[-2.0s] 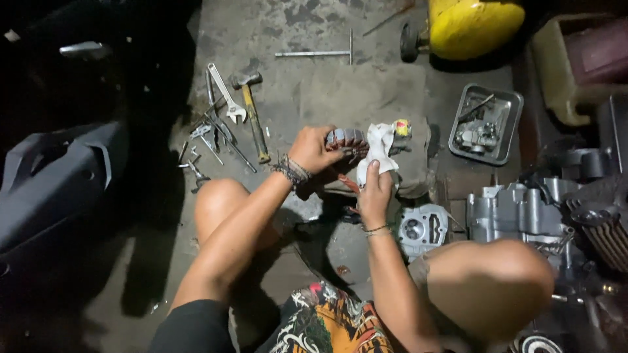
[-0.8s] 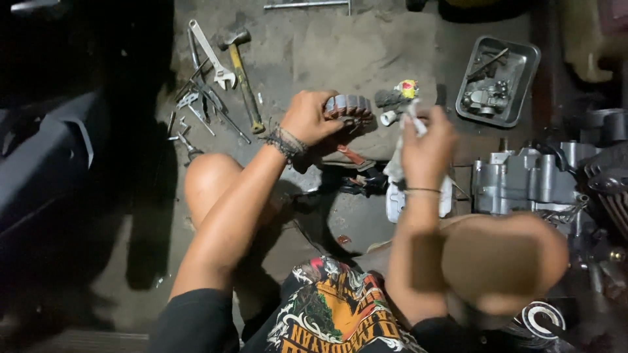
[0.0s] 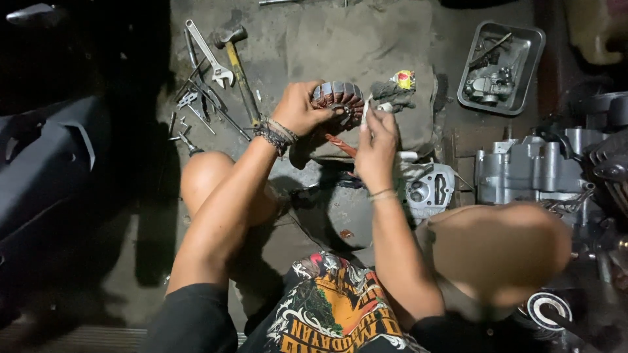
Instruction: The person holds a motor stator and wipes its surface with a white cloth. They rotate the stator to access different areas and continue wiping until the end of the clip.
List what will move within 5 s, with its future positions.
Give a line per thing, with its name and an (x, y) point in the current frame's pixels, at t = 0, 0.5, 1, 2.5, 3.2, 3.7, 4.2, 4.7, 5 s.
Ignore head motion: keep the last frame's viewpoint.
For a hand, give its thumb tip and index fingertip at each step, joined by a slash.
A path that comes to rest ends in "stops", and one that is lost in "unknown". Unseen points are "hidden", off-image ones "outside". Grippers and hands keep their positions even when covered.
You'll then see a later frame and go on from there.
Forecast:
right hand: (363, 127)/(365, 111) (363, 118)/(363, 100) (363, 127)/(363, 112) (366, 121)/(367, 96) (363, 124)/(367, 95) (362, 129)/(367, 100) (362, 128)/(366, 97) (363, 128)/(367, 101) (364, 134)/(370, 105)

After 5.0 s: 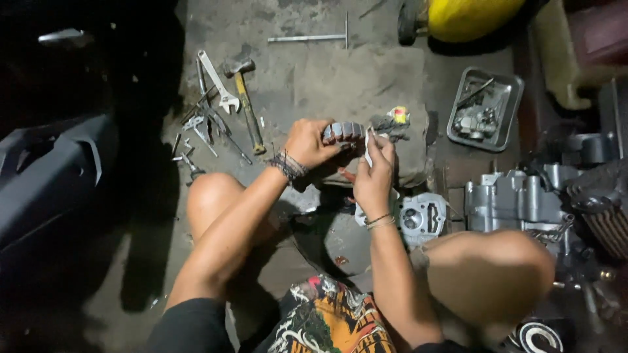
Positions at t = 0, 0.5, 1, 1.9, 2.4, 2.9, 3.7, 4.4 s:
white cloth: (368, 147) (368, 144) (381, 169) (360, 163) (356, 165) (351, 169) stops
left hand: (342, 148)/(337, 130) (341, 149)/(338, 130) (329, 149)/(331, 131) (331, 149)/(333, 129) (334, 149)/(330, 133) stops
right hand: (363, 160)/(368, 134) (362, 155)/(367, 129) (394, 149)/(401, 144) (369, 153)/(365, 147) (370, 153)/(365, 148) (366, 141)/(363, 135) (368, 150)/(365, 147) (370, 153)/(366, 152)

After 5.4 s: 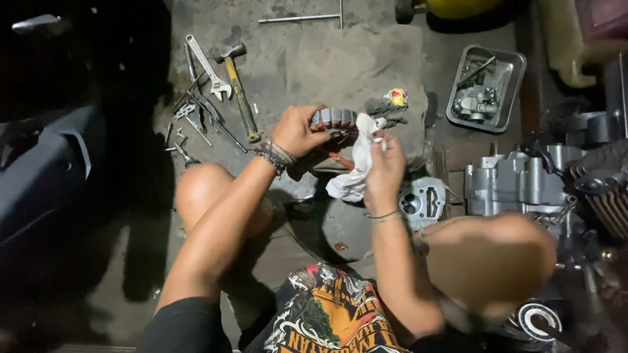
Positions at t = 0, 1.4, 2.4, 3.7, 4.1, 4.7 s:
white cloth: (359, 158) (353, 158) (350, 160) (351, 160) (350, 162) (346, 151)
right hand: (373, 144)/(375, 138) (365, 141)/(364, 136) (368, 130)/(369, 126) (373, 125)/(368, 122) (371, 129)/(365, 127) (362, 129)/(354, 125)

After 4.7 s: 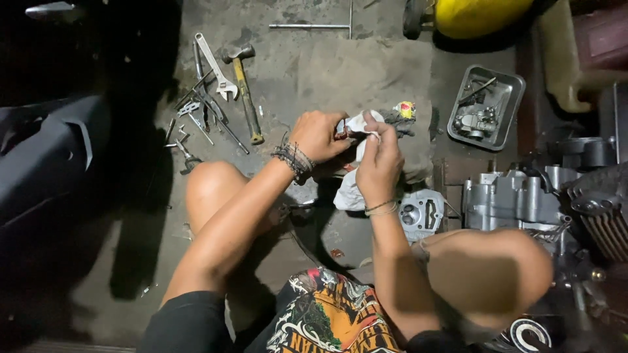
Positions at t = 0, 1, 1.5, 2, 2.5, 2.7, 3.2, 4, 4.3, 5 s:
white cloth: (357, 157) (375, 161) (372, 176) (362, 167) (359, 164) stops
right hand: (374, 136)/(367, 133) (407, 130)/(395, 117) (383, 146)/(384, 136) (372, 118)/(378, 120) (369, 126)/(375, 129) (370, 115)/(376, 120) (364, 115)/(372, 116) (369, 115)/(373, 117) (364, 115)/(372, 114) (370, 118)/(376, 113)

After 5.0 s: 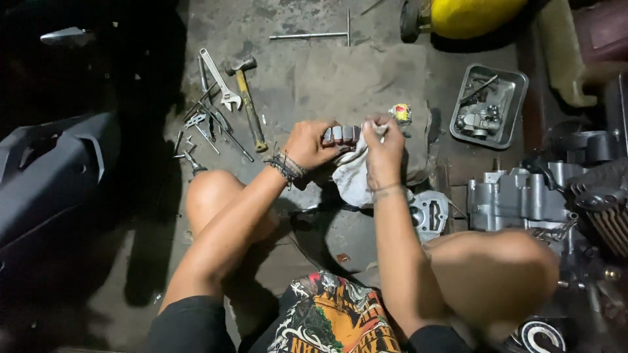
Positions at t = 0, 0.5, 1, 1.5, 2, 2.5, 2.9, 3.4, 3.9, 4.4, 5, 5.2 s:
round motor stator with copper windings: (341, 136) (342, 137) (348, 140) (346, 137) (345, 138) (346, 138) (346, 136) (348, 139) (353, 139) (356, 138) (351, 137) (345, 145)
white cloth: (354, 169) (354, 170) (356, 170) (355, 170) (352, 171) (353, 172) (354, 171) (355, 173) (369, 171) (370, 169) (363, 170) (360, 167)
left hand: (342, 150)/(341, 129) (343, 152)/(343, 129) (349, 153)/(349, 131) (350, 152)/(343, 136) (349, 151)/(339, 139) (351, 151)/(342, 138) (351, 151)/(346, 131) (349, 153)/(349, 131) (347, 154)/(345, 133) (348, 153)/(348, 131) (349, 154)/(351, 128) (351, 153)/(345, 141)
right hand: (365, 123)/(370, 118) (362, 124)/(368, 116) (362, 130)/(371, 121) (360, 124)/(370, 114) (359, 125)/(368, 117) (361, 125)/(368, 118) (363, 123)/(367, 119) (364, 121)/(366, 117) (392, 132)/(393, 121) (385, 145)/(400, 167) (367, 141)/(376, 137) (360, 130)/(373, 132)

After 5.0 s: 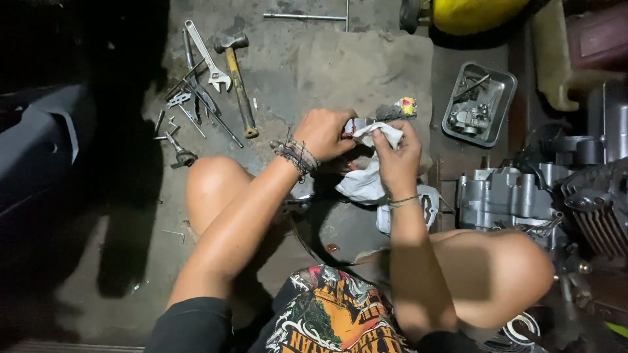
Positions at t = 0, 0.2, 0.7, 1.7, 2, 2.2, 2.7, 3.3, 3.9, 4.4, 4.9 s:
round motor stator with copper windings: (356, 126) (349, 135) (349, 132) (351, 128) (352, 127) (353, 127) (357, 130) (353, 132) (357, 133) (355, 134) (369, 135)
left hand: (353, 144)/(356, 117) (355, 144)/(349, 130) (352, 145)/(345, 130) (350, 142)/(352, 121) (350, 142)/(350, 121) (349, 143)/(352, 120) (348, 144)/(352, 122) (348, 145)/(353, 125) (353, 146)/(354, 126) (359, 144)/(354, 128) (371, 146)/(362, 132)
right hand: (375, 132)/(384, 129) (367, 120)/(380, 123) (370, 113)/(380, 112) (381, 111)/(388, 121) (377, 111)/(383, 117) (379, 121)/(385, 128) (382, 117)/(386, 122) (382, 129)/(385, 133) (379, 114)/(386, 122) (375, 127)/(385, 131) (386, 117)/(397, 122)

